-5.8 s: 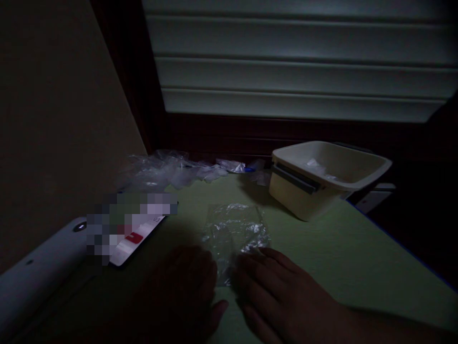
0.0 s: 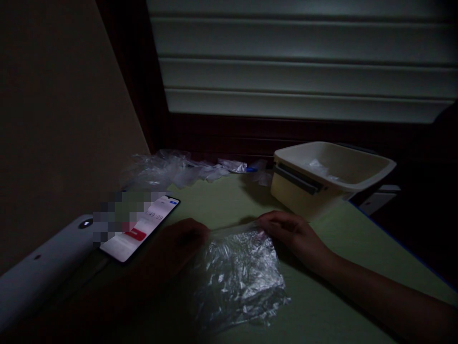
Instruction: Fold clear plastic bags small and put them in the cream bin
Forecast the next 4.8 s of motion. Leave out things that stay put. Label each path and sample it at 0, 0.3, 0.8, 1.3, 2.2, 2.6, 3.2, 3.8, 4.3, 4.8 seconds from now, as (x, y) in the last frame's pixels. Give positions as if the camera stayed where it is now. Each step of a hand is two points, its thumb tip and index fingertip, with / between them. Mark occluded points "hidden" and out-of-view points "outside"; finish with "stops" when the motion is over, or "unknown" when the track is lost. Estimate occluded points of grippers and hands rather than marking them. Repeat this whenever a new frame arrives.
clear plastic bag: (238, 277) (235, 275) (234, 278) (234, 278) (233, 278) (232, 279) (220, 281) (228, 280) (235, 279) (236, 281)
left hand: (205, 236)/(208, 241) (201, 236)/(205, 241) (197, 234)/(201, 238) (192, 240)/(201, 242) (185, 248)/(200, 243) (193, 259)/(210, 250) (190, 268)/(207, 247) (192, 267)/(207, 248) (199, 246)/(201, 250) (199, 245)/(204, 246)
right hand: (260, 223)/(256, 226) (259, 227)/(256, 231) (261, 240)/(255, 246) (270, 245)/(249, 254) (260, 258)/(246, 260) (260, 262)/(248, 266) (235, 269)/(218, 250) (248, 264)/(237, 254) (268, 246)/(255, 241) (266, 252)/(256, 241)

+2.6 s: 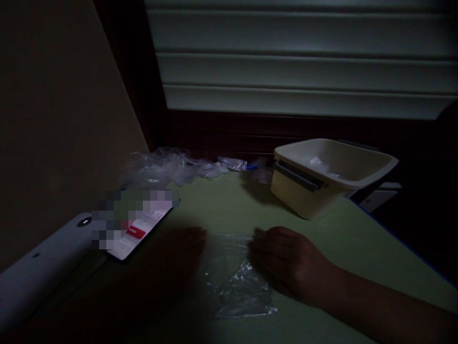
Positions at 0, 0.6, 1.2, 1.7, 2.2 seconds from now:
clear plastic bag: (231, 276) (219, 278) (227, 278) (235, 276) (235, 278)
left hand: (192, 257)/(210, 248) (189, 266)/(207, 245) (191, 265)/(207, 246) (198, 244)/(201, 247) (199, 243)/(203, 243)
right hand: (259, 260)/(248, 263) (234, 267)/(217, 248) (247, 261)/(236, 251) (268, 244)/(255, 239) (265, 250)/(255, 239)

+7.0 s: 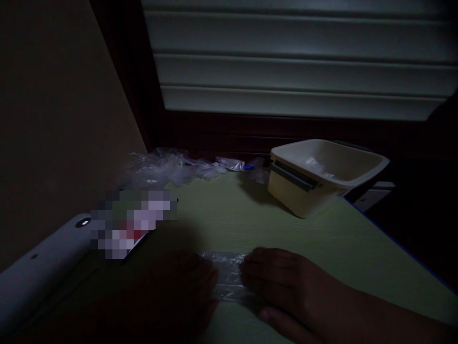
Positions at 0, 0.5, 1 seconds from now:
clear plastic bag: (229, 277) (216, 274) (232, 277)
right hand: (257, 312)/(240, 290) outside/(213, 266) (274, 341)/(248, 270)

